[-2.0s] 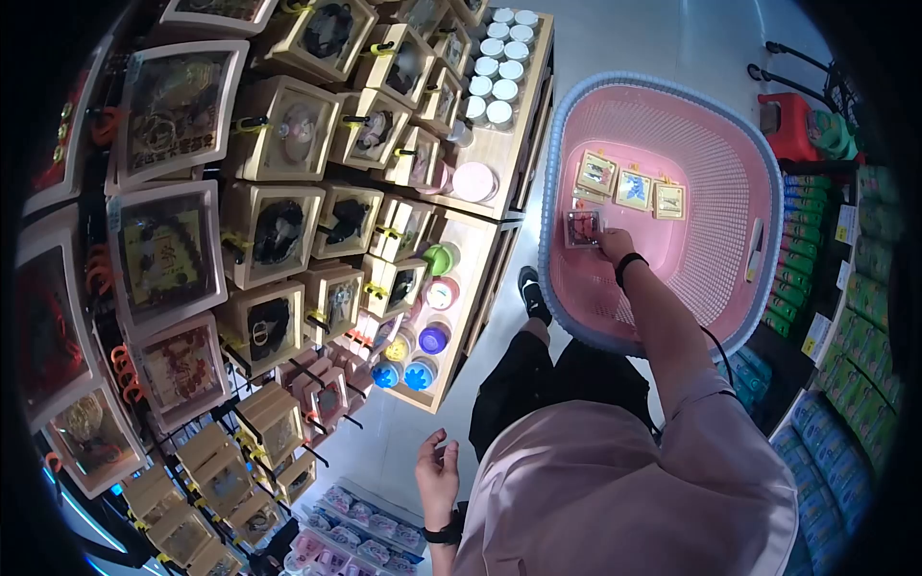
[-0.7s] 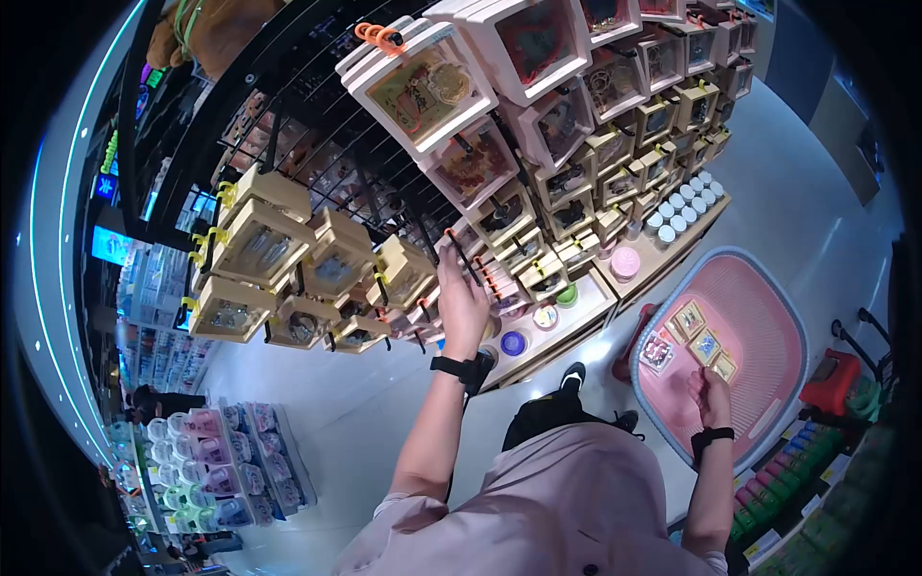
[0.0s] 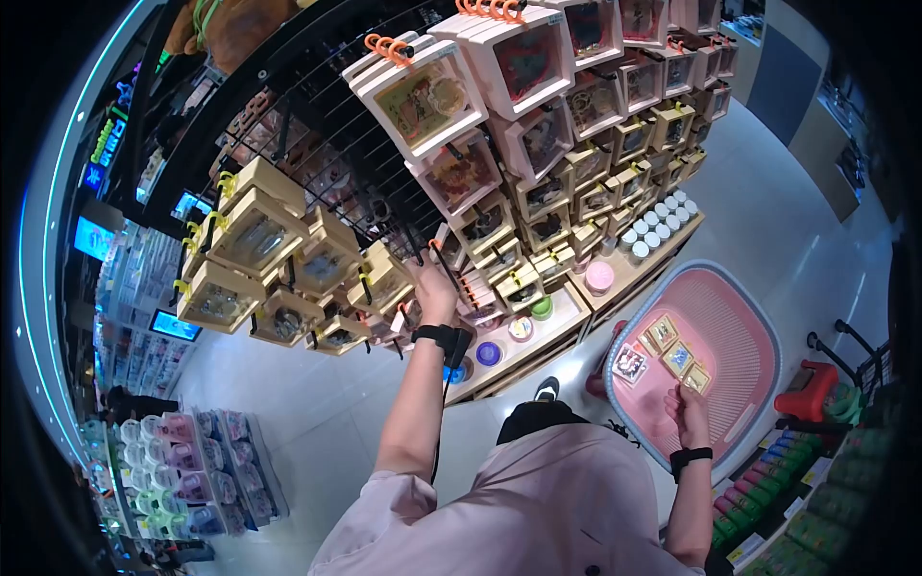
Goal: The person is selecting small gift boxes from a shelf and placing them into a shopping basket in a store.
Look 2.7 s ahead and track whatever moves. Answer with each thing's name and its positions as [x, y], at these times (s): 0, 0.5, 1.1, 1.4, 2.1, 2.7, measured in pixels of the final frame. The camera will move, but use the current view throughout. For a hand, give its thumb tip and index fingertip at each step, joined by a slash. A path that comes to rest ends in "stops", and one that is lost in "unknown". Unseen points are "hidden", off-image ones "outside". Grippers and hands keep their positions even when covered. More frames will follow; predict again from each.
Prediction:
pink gift box with teal card: [444, 248] [451, 263] [459, 308] [478, 310] [594, 406] [674, 368]
left hand: [437, 263]/[425, 249] [444, 277]/[438, 272] [449, 324]/[440, 314] [463, 321]/[458, 309] [579, 397]/[583, 388] [533, 411]/[530, 399]
right hand: [685, 385]/[677, 388] [677, 382]/[670, 385] [670, 385]/[664, 388] [663, 386]/[657, 389] [622, 415]/[620, 404] [680, 376]/[677, 383]

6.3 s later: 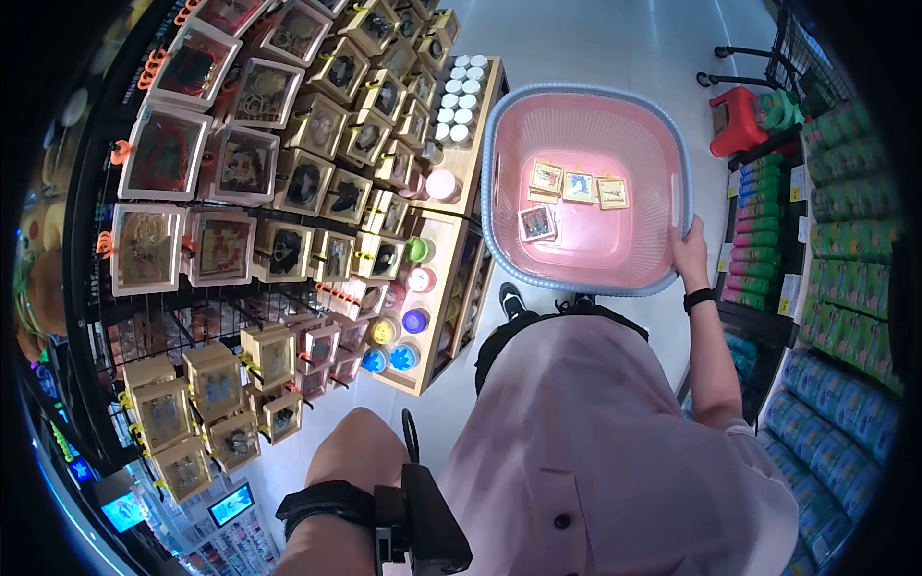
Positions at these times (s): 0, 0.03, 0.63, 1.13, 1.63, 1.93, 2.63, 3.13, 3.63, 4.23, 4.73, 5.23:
pink gift box with dark bead bracelet on yellow card: hidden hidden hidden hidden [363, 303] [365, 301] [376, 302] [424, 308] [487, 291] [600, 212] [588, 232] [584, 236]

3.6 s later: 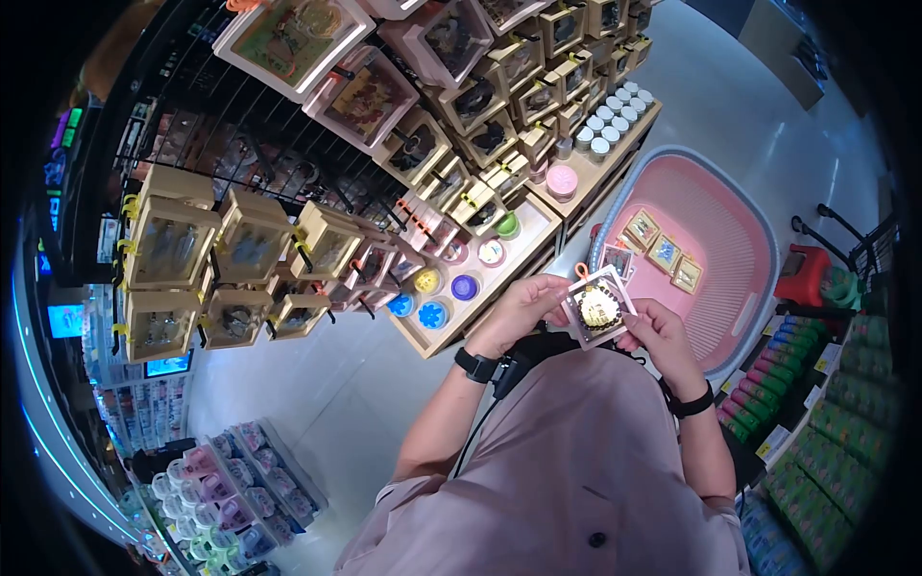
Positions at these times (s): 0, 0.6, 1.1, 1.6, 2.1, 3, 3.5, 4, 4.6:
pink gift box with dark bead bracelet on yellow card: [598, 305] [680, 287] [652, 296] stops
pink gift box with red and orange card: hidden hidden hidden hidden [445, 234] [450, 240] [475, 282] [589, 299] [682, 277]
left hand: [564, 290]/[574, 289] [510, 342]/[502, 334] [477, 390]/[468, 384] [470, 323]/[459, 313] [434, 247]/[417, 233] [435, 250]/[426, 244] [458, 281]/[452, 269] [570, 287]/[568, 278] [543, 301]/[538, 293]
right hand: [631, 316]/[622, 311] [691, 293]/[691, 297] [658, 308]/[653, 309] [689, 284]/[685, 286] [719, 293]/[709, 290] [697, 302]/[687, 300] [687, 300]/[677, 298] [628, 311]/[625, 301] [690, 291]/[690, 301]

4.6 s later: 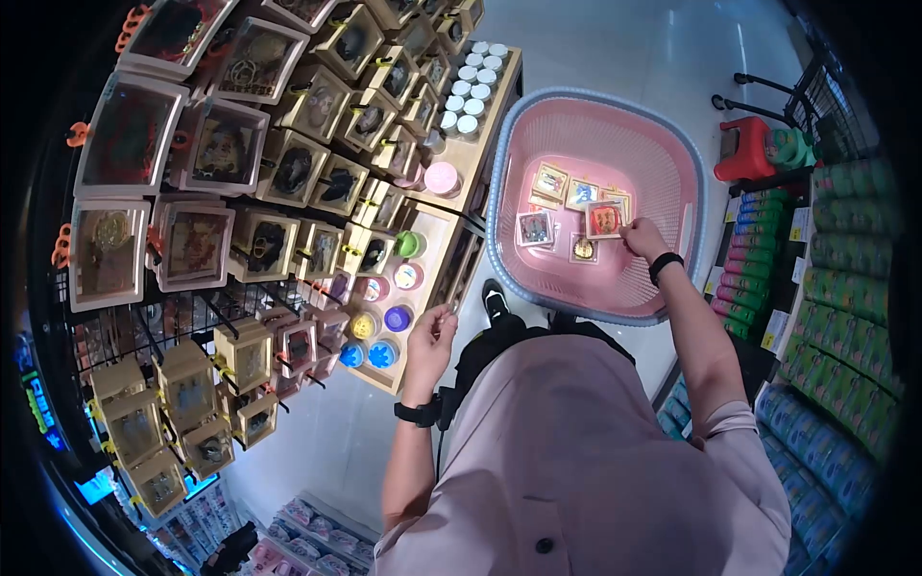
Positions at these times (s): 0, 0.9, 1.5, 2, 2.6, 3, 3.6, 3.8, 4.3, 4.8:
pink gift box with red and orange card: [604, 219] [586, 248] [582, 248] [582, 248] [582, 248] [582, 248] [582, 248] [582, 248] [582, 248] hidden
pink gift box with bracelet on pink card: hidden hidden hidden [333, 287] [339, 289] [350, 292] [362, 299] [365, 309] [480, 319] [564, 240]
left hand: [453, 318]/[449, 309] [432, 388]/[425, 381] [366, 324]/[352, 314] [326, 291]/[312, 293] [344, 293]/[320, 294] [348, 302]/[329, 299] [352, 307]/[338, 304] [363, 318]/[347, 310] [463, 320]/[461, 306] [477, 286]/[471, 261]
right hand: [617, 229]/[622, 238] [594, 256]/[598, 259] [597, 204]/[596, 212] [603, 234]/[598, 240] [592, 252]/[588, 256] [587, 252]/[583, 256] [586, 254]/[581, 260] [578, 259]/[574, 262] [519, 316]/[509, 289] [587, 241]/[592, 240]

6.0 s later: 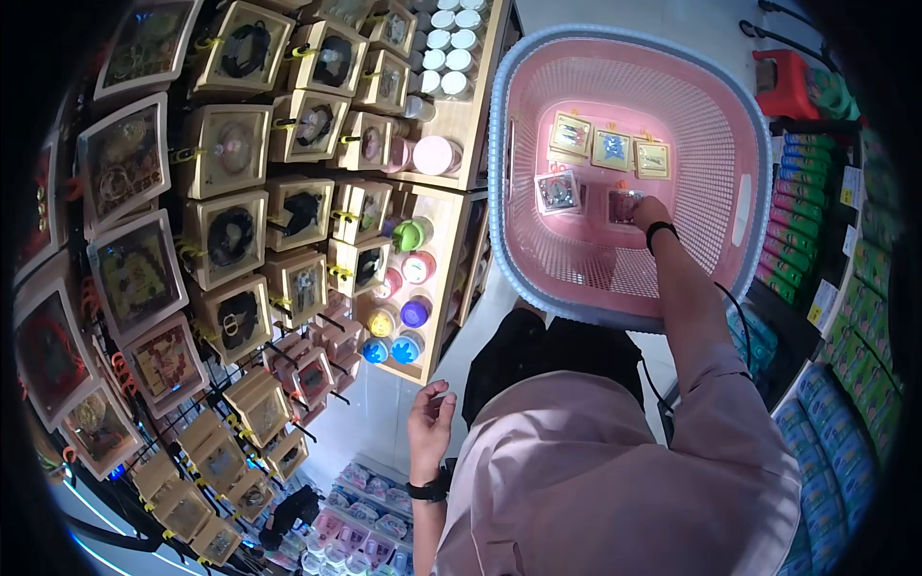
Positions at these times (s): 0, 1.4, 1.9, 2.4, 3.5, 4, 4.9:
pink gift box with bracelet on pink card: [625, 207] [615, 224] [615, 224] [615, 224] [615, 224] [615, 224] hidden
pink gift box with orange card: hidden [328, 310] [331, 310] [355, 326] [526, 328] [632, 199] [625, 209]
left hand: [452, 397]/[445, 386] [328, 323]/[313, 315] [324, 319]/[316, 313] [352, 348]/[340, 342] [466, 349]/[462, 328] [455, 366]/[447, 349] [454, 386]/[445, 372]
right hand: [632, 209]/[638, 210] [639, 223]/[636, 220] [626, 237]/[624, 236] [618, 240]/[615, 239] [575, 312]/[571, 296] [649, 200]/[653, 205] [638, 218]/[641, 217]

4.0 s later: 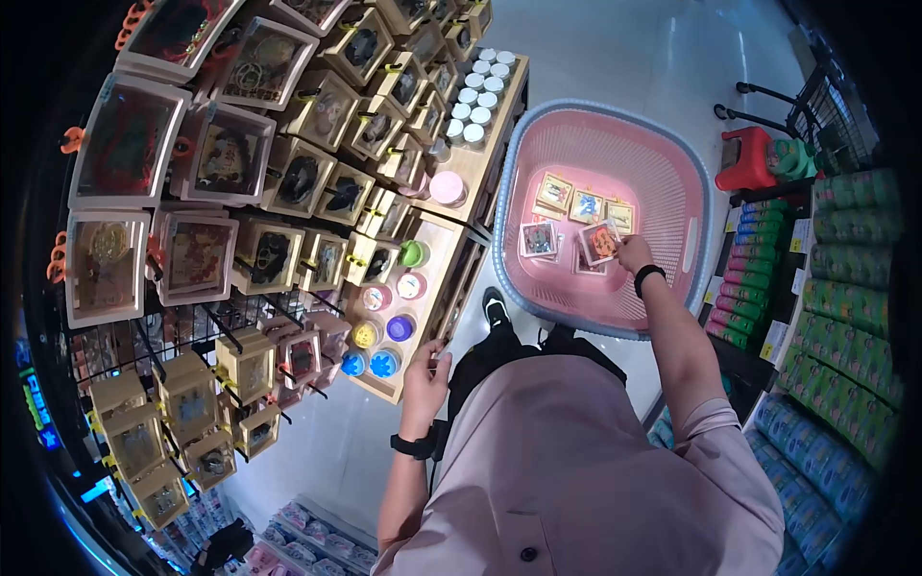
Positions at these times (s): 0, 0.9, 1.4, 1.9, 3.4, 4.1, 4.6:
pink gift box with orange card: [601, 242] [594, 256] stops
pink gift box with lettered red card: hidden hidden hidden [315, 300] [378, 333] [500, 331] [593, 235]
left hand: [447, 356]/[440, 343] [443, 376]/[434, 366] [427, 361]/[417, 351] [328, 315]/[307, 302] [368, 346]/[359, 339] [460, 329]/[466, 317] [465, 340]/[464, 329]
right hand: [615, 245]/[618, 250] [604, 265]/[607, 266] [615, 254]/[619, 256] [613, 221]/[610, 228] [579, 255]/[580, 275] [531, 320]/[527, 324] [616, 236]/[611, 242]

